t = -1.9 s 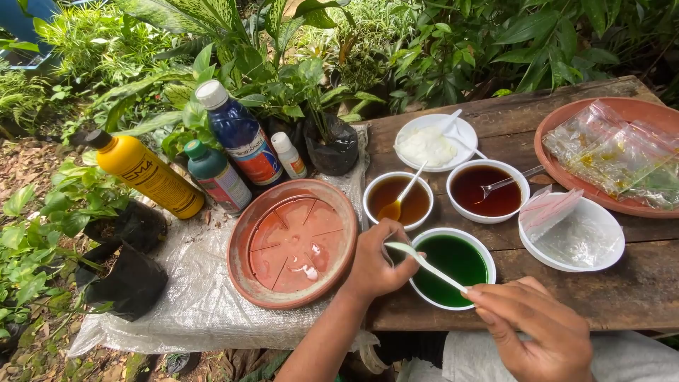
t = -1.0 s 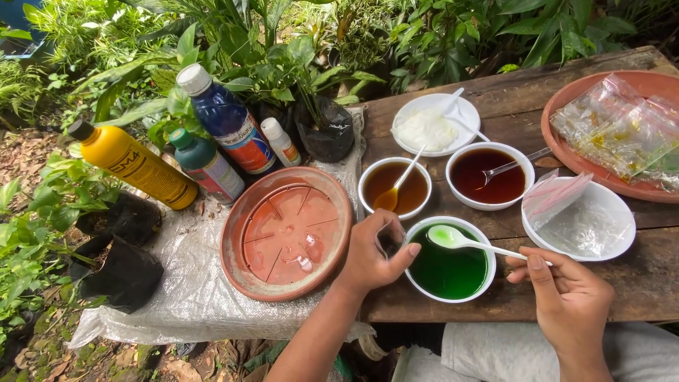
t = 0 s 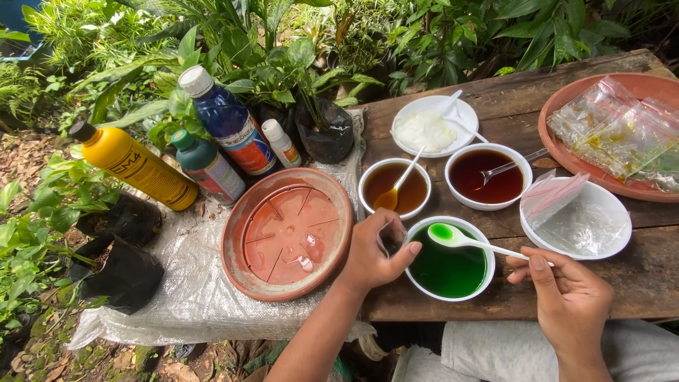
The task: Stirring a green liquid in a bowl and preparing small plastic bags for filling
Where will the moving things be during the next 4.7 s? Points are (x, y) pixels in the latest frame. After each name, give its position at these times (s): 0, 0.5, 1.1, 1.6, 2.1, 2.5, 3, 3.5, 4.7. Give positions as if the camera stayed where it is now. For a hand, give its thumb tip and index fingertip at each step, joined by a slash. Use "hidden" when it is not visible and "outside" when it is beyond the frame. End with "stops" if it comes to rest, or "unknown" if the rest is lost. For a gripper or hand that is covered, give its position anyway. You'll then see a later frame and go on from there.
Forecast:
white plastic spoon: (480, 244) (465, 250) (452, 247) (478, 245) (478, 245) (479, 245) (473, 241) (426, 256) (473, 248)
small clear zip bag: (388, 242) (389, 241) (387, 241) (388, 240) (379, 232) (373, 229) (383, 237) (381, 239) (356, 253)
left hand: (418, 242)/(401, 236) (419, 245)/(401, 237) (419, 243)/(403, 232) (415, 242)/(399, 236) (403, 232)/(392, 229) (394, 227)/(387, 222) (410, 237)/(393, 232) (410, 244)/(395, 228) (348, 230)/(358, 217)
right hand: (532, 256)/(524, 250) (519, 273)/(514, 261) (505, 281)/(504, 260) (531, 255)/(523, 249) (526, 253)/(518, 249) (529, 256)/(521, 252) (534, 262)/(528, 253) (464, 292)/(463, 279) (531, 255)/(517, 248)

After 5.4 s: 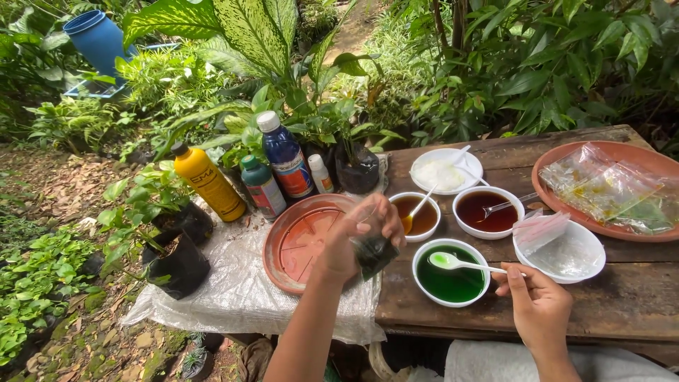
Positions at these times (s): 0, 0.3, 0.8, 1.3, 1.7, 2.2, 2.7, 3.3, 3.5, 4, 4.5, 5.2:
white plastic spoon: (471, 265) (472, 265) (475, 263) (473, 263) (476, 262) (466, 251) (432, 258) (466, 255) (476, 269) (467, 273) stops
small clear zip bag: (372, 247) (377, 248) (394, 243) (392, 243) (396, 247) (398, 250) (398, 252) (388, 246) (391, 260) (392, 273) (401, 307) (436, 320)
left hand: (370, 229)/(380, 220) (378, 234)/(383, 221) (414, 243)/(402, 238) (415, 243)/(402, 240) (418, 247)/(405, 243) (422, 251)/(406, 246) (421, 255)/(409, 245) (409, 247)/(398, 244) (396, 245)/(393, 238) (385, 255)/(389, 242) (424, 315)/(399, 290) (411, 306)/(418, 310)
right hand: (511, 267)/(502, 266) (512, 267)/(502, 265) (512, 267)/(502, 265) (513, 268)/(505, 264) (519, 268)/(511, 265) (512, 264)/(504, 260) (459, 281)/(455, 274) (506, 274)/(502, 266) (512, 283)/(508, 275) (521, 304)/(532, 290) (412, 347)/(414, 294) (452, 320)/(442, 318)

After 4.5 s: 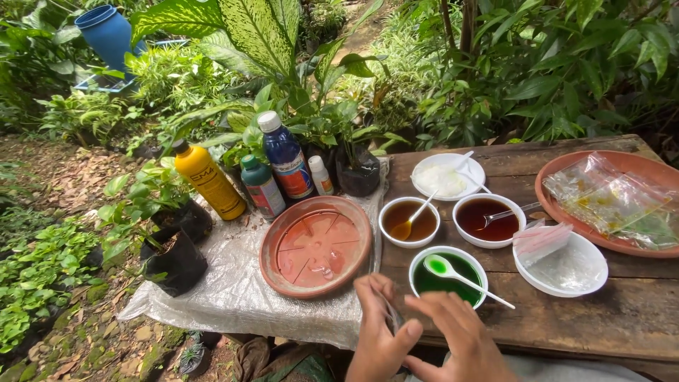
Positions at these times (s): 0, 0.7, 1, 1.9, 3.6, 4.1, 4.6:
small clear zip bag: (390, 313) (425, 329) (429, 337) (438, 352) (297, 245) (272, 238) (266, 249)
left hand: (411, 322)/(390, 295) (401, 312)/(409, 316) (409, 320)/(408, 324) (435, 333)/(431, 340) (284, 231)/(284, 241) (260, 226)/(264, 236) (252, 240)/(247, 243)
right hand: (401, 354)/(405, 300) (443, 328)/(433, 325) (450, 330)/(437, 327) (441, 339)/(437, 340) (567, 304)/(546, 303) (580, 289)/(562, 292) (612, 287)/(588, 287)

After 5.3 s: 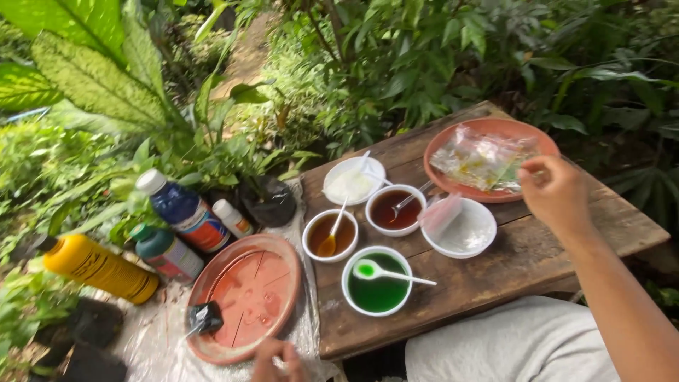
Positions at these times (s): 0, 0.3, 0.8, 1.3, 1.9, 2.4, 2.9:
left hand: (287, 347)/(293, 354) (332, 319)/(333, 328) (339, 316)/(336, 327) stops
right hand: (521, 171)/(523, 170) (446, 218)/(448, 208) (447, 215)/(448, 213) (461, 216)/(447, 218) (448, 211)/(452, 215) (437, 227)/(421, 225) (447, 222)/(458, 225)

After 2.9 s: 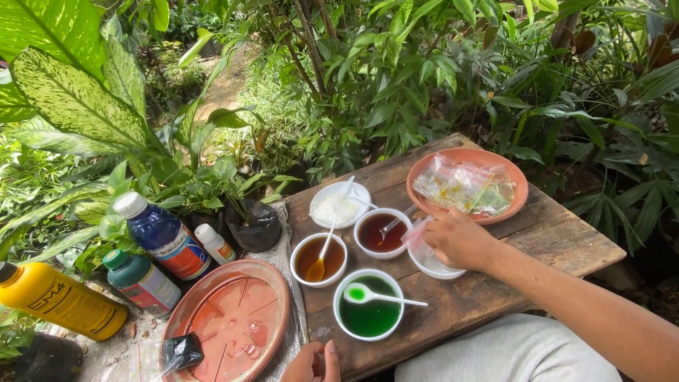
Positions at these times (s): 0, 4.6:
small clear zip bag: (418, 236) (357, 301)
left hand: (331, 343)/(331, 356) (344, 298)/(334, 304)
right hand: (433, 248)/(443, 250) (501, 365)/(462, 358)

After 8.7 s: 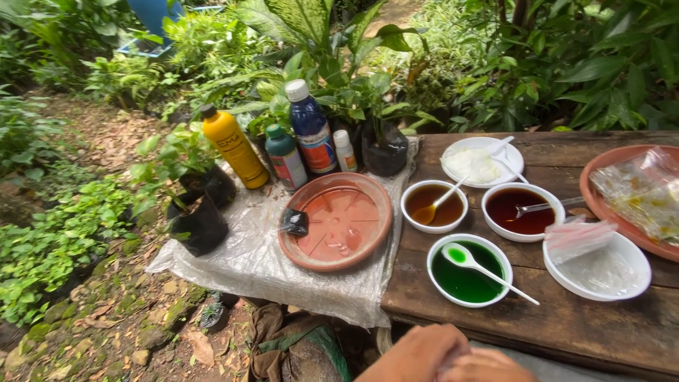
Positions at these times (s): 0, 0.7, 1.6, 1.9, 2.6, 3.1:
white plastic spoon: (486, 273) (486, 271) (491, 267) (494, 262) (470, 255) (428, 254)
left hand: (458, 375)/(463, 358) (454, 262)/(433, 243) (448, 253)/(427, 233) (450, 257)/(429, 231) (449, 263)/(431, 236) (433, 252)/(425, 238)

